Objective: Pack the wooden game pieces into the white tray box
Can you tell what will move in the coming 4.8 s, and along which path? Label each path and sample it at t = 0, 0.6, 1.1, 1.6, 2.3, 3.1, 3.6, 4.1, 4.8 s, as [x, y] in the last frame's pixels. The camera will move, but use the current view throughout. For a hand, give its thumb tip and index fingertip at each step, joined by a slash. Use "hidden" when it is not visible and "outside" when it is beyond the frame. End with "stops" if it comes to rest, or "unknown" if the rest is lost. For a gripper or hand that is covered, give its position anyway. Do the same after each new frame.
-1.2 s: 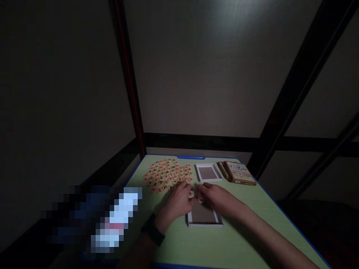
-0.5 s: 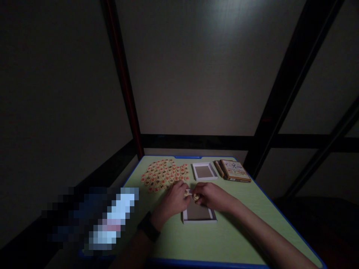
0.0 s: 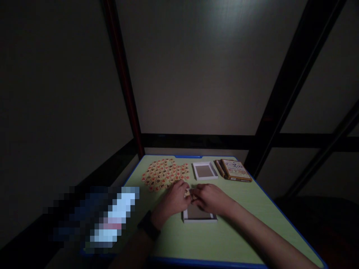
round wooden chess piece: [195, 197] [197, 189] [195, 191] [192, 193] stops
right hand: [195, 202]/[191, 195] [200, 193]/[198, 192] [199, 199]/[194, 196] [198, 193]/[197, 193] [197, 195]/[191, 192] [195, 194]/[189, 191] [197, 195]/[189, 189] [199, 189]/[193, 183] [186, 168]/[186, 167]

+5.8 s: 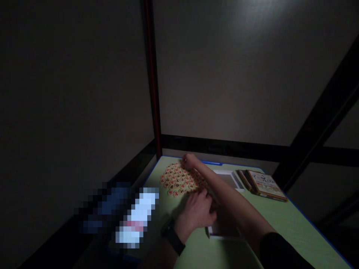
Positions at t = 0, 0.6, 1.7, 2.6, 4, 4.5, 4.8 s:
round wooden chess piece: hidden hidden [223, 189] [218, 199] [209, 211] [209, 213] hidden
round wooden chess piece: hidden hidden [211, 190] hidden hidden [220, 202] [212, 211]
left hand: [215, 211]/[212, 203] [215, 211]/[212, 203] [213, 197]/[212, 190] [219, 193]/[213, 193] [202, 191]/[204, 198] [208, 204]/[210, 203] [205, 199]/[210, 201]
right hand: [182, 165]/[182, 163] [180, 166]/[180, 162] [221, 194]/[220, 183] [217, 205]/[216, 196] [209, 216]/[203, 210] [215, 207]/[215, 204] [217, 217]/[210, 212]

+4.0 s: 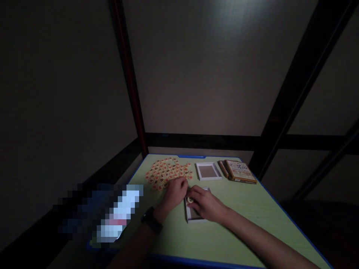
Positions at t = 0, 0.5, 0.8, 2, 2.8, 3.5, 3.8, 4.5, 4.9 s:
round wooden chess piece: hidden [199, 190] [193, 199] [189, 198] stops
left hand: [185, 182]/[186, 189] [190, 194]/[192, 193] [187, 189]/[193, 191] [186, 188]/[191, 192] [173, 174]/[177, 174] [149, 179]/[156, 180] [153, 179]/[155, 182] [152, 184]/[155, 184] [147, 181]/[154, 181]
right hand: [190, 204]/[185, 199] [195, 195]/[195, 192] [197, 204]/[190, 200] [191, 203]/[186, 197] [207, 178]/[203, 175] [203, 184]/[199, 181] [202, 186]/[198, 184] stops

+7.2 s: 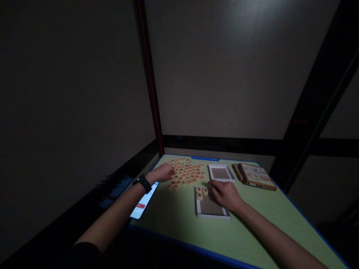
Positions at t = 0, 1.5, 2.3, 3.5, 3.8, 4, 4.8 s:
round wooden chess piece: hidden hidden [211, 173] [210, 179] [207, 195] [208, 191] [207, 198]
left hand: [168, 177]/[173, 178] [197, 176]/[201, 174] [212, 178]/[209, 178] [203, 169]/[206, 174] [197, 171]/[197, 179] [200, 176]/[200, 183] [202, 182]/[202, 188]
right hand: [213, 187]/[208, 186] [215, 186]/[210, 185] [214, 180]/[209, 171] [211, 182]/[207, 177] [209, 199]/[204, 194] [209, 194]/[206, 192] [210, 202]/[206, 197]

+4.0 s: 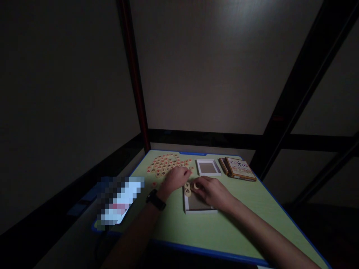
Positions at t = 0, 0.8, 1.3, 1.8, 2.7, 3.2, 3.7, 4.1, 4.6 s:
round wooden chess piece: hidden hidden hidden [195, 179] [196, 180] [196, 183] [195, 187] [194, 190] [194, 190]
left hand: [188, 171]/[188, 178] [190, 177]/[190, 183] [189, 174]/[188, 182] [191, 177]/[190, 184] [193, 178]/[189, 185] [187, 181]/[190, 184] [187, 178]/[192, 184] [188, 179]/[192, 185] [187, 178]/[193, 182]
right hand: [197, 189]/[194, 187] [198, 197]/[194, 192] [202, 190]/[202, 190] [199, 184]/[194, 181] [198, 183]/[193, 179] [198, 187]/[189, 187] [203, 197]/[194, 184] [197, 196]/[191, 187] [196, 196]/[190, 187]

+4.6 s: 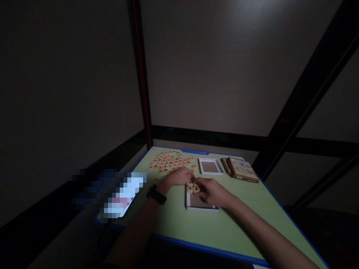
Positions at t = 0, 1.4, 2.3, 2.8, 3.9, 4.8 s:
left hand: [189, 176]/[194, 180] [165, 167]/[164, 165] [167, 176]/[169, 172] [194, 195]/[193, 192] [193, 200]/[191, 195] [193, 198]/[195, 194]
right hand: [198, 194]/[192, 185] [201, 179]/[201, 183] stops

